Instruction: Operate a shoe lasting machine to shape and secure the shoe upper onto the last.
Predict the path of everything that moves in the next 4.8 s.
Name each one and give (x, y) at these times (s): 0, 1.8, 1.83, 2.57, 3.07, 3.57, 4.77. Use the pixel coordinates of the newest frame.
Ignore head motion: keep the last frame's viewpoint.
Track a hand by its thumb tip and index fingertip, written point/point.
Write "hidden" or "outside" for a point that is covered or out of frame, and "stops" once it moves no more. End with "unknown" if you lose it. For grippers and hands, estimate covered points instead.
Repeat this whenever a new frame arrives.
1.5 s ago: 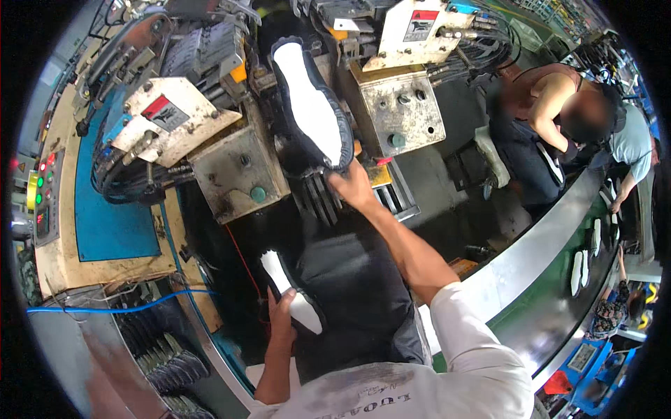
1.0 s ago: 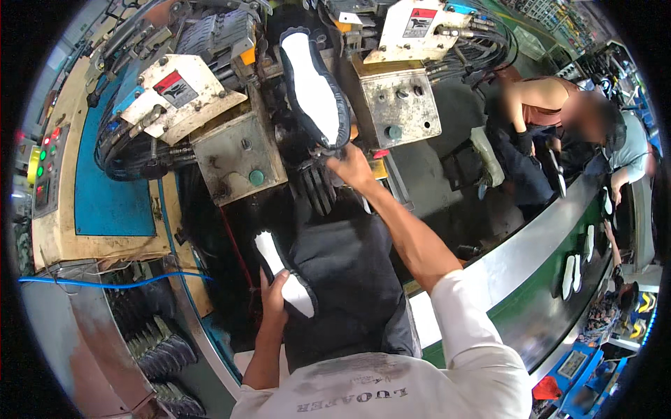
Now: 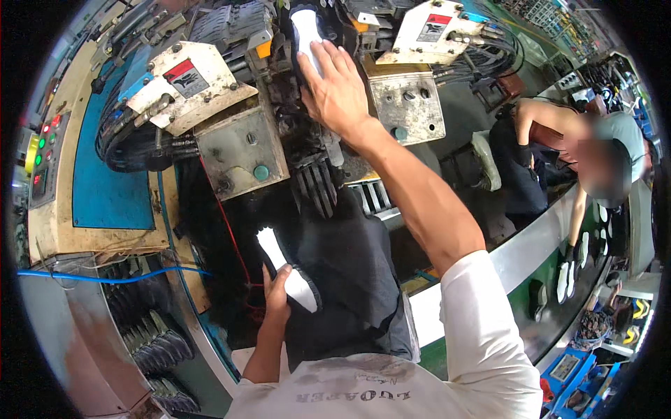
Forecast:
black shoe on last with white insole: (308, 44) (316, 19) stops
black shoe on last with white insole: (288, 271) (198, 393) (196, 392) (187, 394) stops
left hand: (288, 269)/(270, 261) (222, 393)/(199, 383) (219, 394)/(197, 382) (199, 379)/(190, 375) (313, 262)/(317, 249) (339, 259)/(344, 248) (323, 237)/(324, 232)
right hand: (307, 88)/(304, 54) (402, 206)/(400, 197) (401, 206)/(400, 196) (388, 220)/(388, 217) (453, 290)/(454, 283) (416, 379)/(419, 383) (346, 234)/(346, 219)

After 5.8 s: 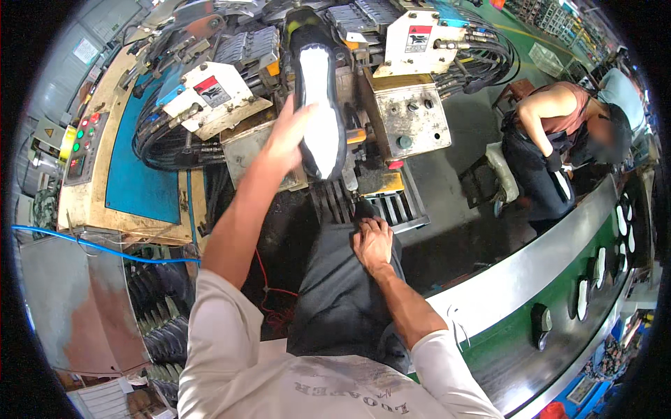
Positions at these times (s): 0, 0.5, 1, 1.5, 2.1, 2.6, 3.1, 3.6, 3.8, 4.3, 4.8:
black shoe on last with white insole: (318, 103) (295, 246) (234, 348) (205, 371) (201, 379) hidden hidden hidden hidden hidden hidden
black shoe on last with white insole: (541, 325) (541, 325) (541, 325) (541, 325) (541, 325) (541, 325) (541, 325) (558, 337) (553, 336) (509, 368) (377, 305)
left hand: (323, 108)/(318, 93) (313, 261)/(274, 215) (239, 345)/(217, 340) (225, 383)/(205, 369) (217, 372)/(209, 364) (329, 273)/(333, 260) (345, 258)/(353, 251) (253, 262)/(259, 258) (257, 262)/(261, 258) (416, 281)/(427, 271) (378, 266)/(384, 257)
right hand: (360, 233)/(363, 226) (284, 208)/(302, 171) (288, 290)/(286, 269) (314, 270)/(315, 262) (320, 258)/(321, 254) (481, 284)/(481, 279) (447, 393)/(451, 397) (523, 329)/(538, 320) (513, 333)/(527, 330) (487, 356)/(481, 354) (378, 324)/(388, 299)

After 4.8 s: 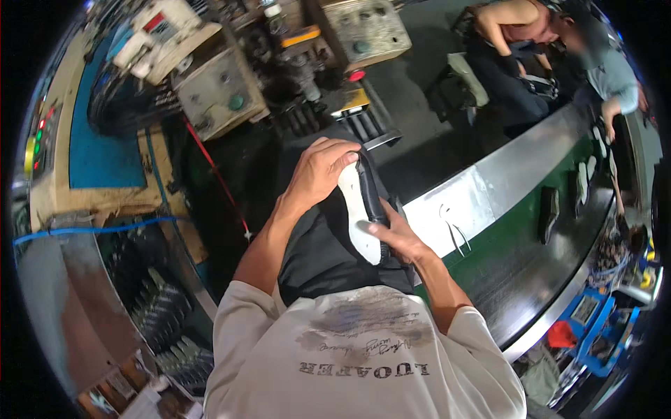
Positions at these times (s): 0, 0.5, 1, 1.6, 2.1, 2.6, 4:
black shoe on last with white insole: (363, 205) (320, 181) (315, 195) (291, 186) (261, 1) outside outside
left hand: (354, 156)/(358, 146) (296, 191)/(294, 139) (306, 194)/(299, 159) (266, 164)/(263, 163) (313, 163)/(307, 152) (307, 162)/(301, 151) (303, 167)/(299, 153)
right hand: (369, 226)/(373, 202) (344, 224)/(363, 164) (341, 223)/(346, 167) (337, 225)/(300, 209) (292, 49)/(263, 11) (282, 36)/(266, 2) outside

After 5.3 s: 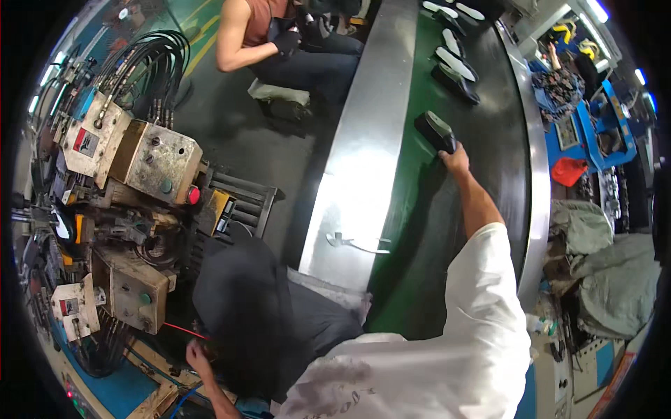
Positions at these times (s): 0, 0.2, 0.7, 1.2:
black shoe on last with white insole: (437, 133) (440, 132) (438, 180) (360, 243)
left hand: (192, 338)/(193, 334) (210, 378)/(214, 382) (194, 324)/(198, 321) (265, 258)/(266, 243)
right hand: (439, 151)/(457, 141) (438, 137)/(454, 123) (431, 189)/(451, 181) (381, 222)/(355, 227)

